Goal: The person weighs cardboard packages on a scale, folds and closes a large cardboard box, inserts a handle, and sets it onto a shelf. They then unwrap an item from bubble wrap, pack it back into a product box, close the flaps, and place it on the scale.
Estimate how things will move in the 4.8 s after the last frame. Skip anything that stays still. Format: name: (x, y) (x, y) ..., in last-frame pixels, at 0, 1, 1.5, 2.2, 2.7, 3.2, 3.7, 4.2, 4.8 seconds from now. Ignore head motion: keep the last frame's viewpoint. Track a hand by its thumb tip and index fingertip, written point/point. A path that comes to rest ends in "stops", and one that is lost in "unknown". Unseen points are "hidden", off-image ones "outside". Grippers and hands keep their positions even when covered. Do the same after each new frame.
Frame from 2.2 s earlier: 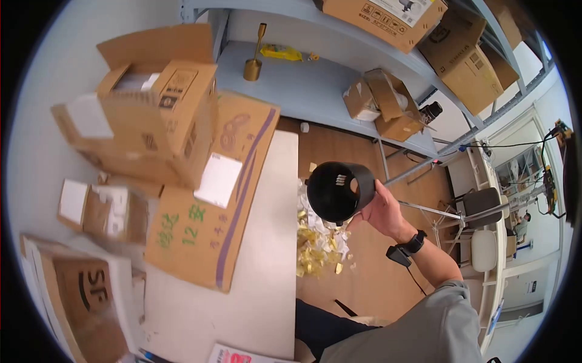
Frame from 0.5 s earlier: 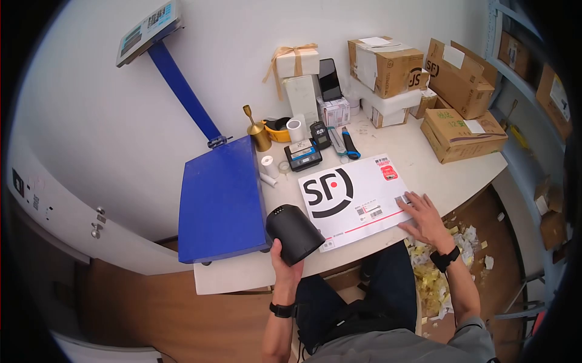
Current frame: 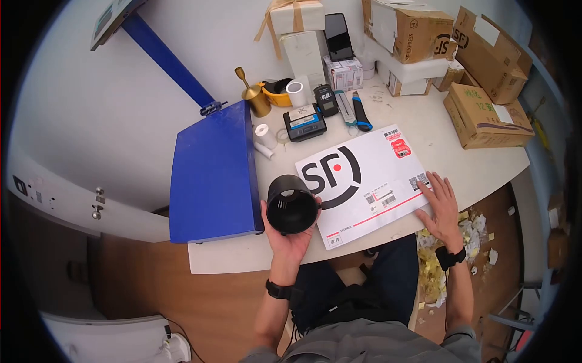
black cylindrical lamp shade: (292, 205) (289, 190) (294, 235) (293, 239) (297, 236) (298, 216) (301, 208) (311, 206) (311, 213)
left hand: (261, 202)/(295, 188) (270, 193)/(274, 181) (315, 249)/(269, 246) (289, 252)/(274, 236) (317, 248)/(263, 245) (318, 227)/(265, 214) (314, 234)/(265, 217) (323, 238)/(263, 215) (324, 242)/(266, 226)
right hand: (416, 210)/(422, 183) (417, 209)/(422, 182) (395, 172)/(394, 131) (242, 85)/(252, 74) (259, 86)/(267, 74) (311, 217)/(307, 170) (291, 210)/(292, 177) (317, 194)/(303, 178) (316, 187)/(304, 187)

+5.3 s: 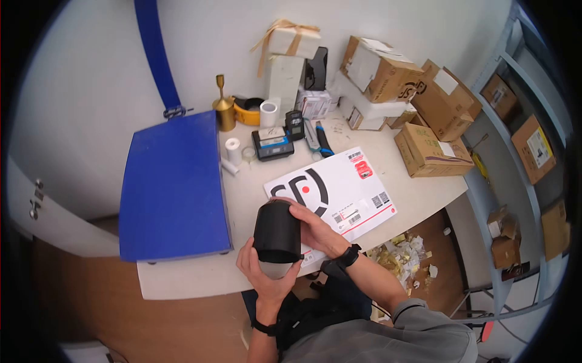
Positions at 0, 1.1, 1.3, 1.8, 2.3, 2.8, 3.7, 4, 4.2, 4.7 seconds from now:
white SF Express envelope: (334, 202) (334, 202) (334, 202) (347, 204) (415, 197) (354, 225) (351, 221) (355, 219) (404, 182) (142, 191)
black cylindrical lamp shade: (277, 231) (244, 189) stops
left hand: (294, 259)/(254, 246) (307, 253)/(301, 233) (304, 252)/(299, 231) (307, 257)/(301, 235) (301, 252)/(292, 231) (313, 258)/(294, 229) (322, 274)/(312, 242) (318, 274)/(308, 242) (316, 266)/(302, 238) (315, 266)/(302, 242)
right hand: (291, 205)/(272, 200) (254, 208)/(261, 156) (350, 192)/(367, 168) (394, 211)/(393, 208) (415, 249)/(421, 226) (368, 270)/(375, 262) (384, 242)/(376, 244) (391, 242)/(384, 241) (440, 226)/(435, 223) (200, 189)/(174, 182)

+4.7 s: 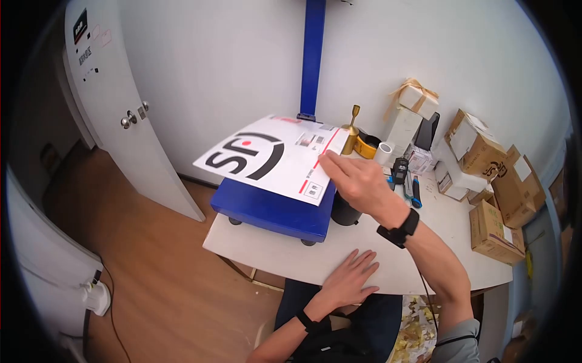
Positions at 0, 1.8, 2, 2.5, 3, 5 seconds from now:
white SF Express envelope: (276, 157) (285, 164) stops
right hand: (338, 174)/(325, 157) (457, 265)/(446, 270) (456, 264)/(446, 270) (455, 264)/(445, 271) (449, 261)/(446, 264) outside

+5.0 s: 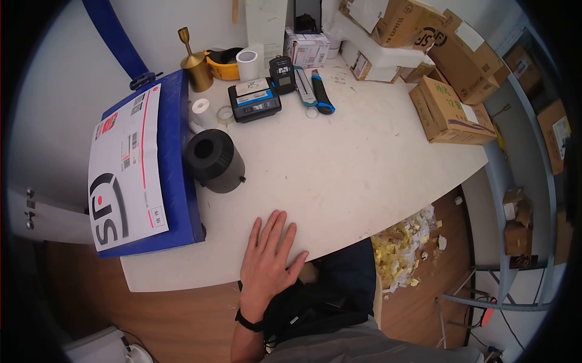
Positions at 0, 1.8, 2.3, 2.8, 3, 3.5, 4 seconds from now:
white gift box with tan ribbon: outside outside outside outside outside (388, 125) (422, 120)

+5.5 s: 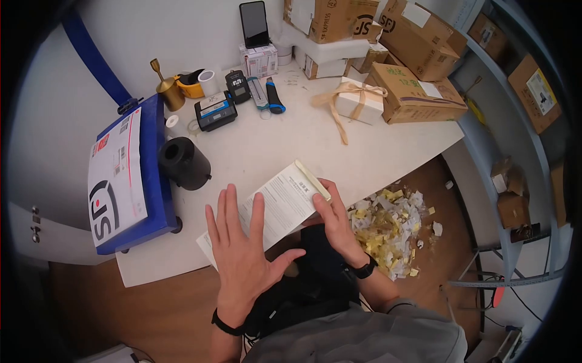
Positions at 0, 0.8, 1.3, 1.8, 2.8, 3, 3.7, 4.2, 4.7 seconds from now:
tall white product box: (268, 213) (258, 218) (257, 217) (251, 206) (255, 216) (258, 220) (259, 222) (247, 220) (274, 200)
left hand: (295, 245)/(252, 196) (287, 234)/(258, 184) (288, 239)/(261, 188) (278, 231)/(250, 177) (280, 240)/(257, 185) (280, 245)/(261, 190) (278, 244)/(260, 193) (268, 246)/(240, 192) (272, 249)/(243, 168)
right hand: (315, 194)/(315, 180) (307, 182)/(308, 174) (293, 172)/(288, 168) (306, 200)/(291, 186) (288, 201)/(288, 166) (288, 180)/(283, 160) (302, 187)/(303, 182) (327, 164)/(314, 154) (339, 194)/(338, 182)

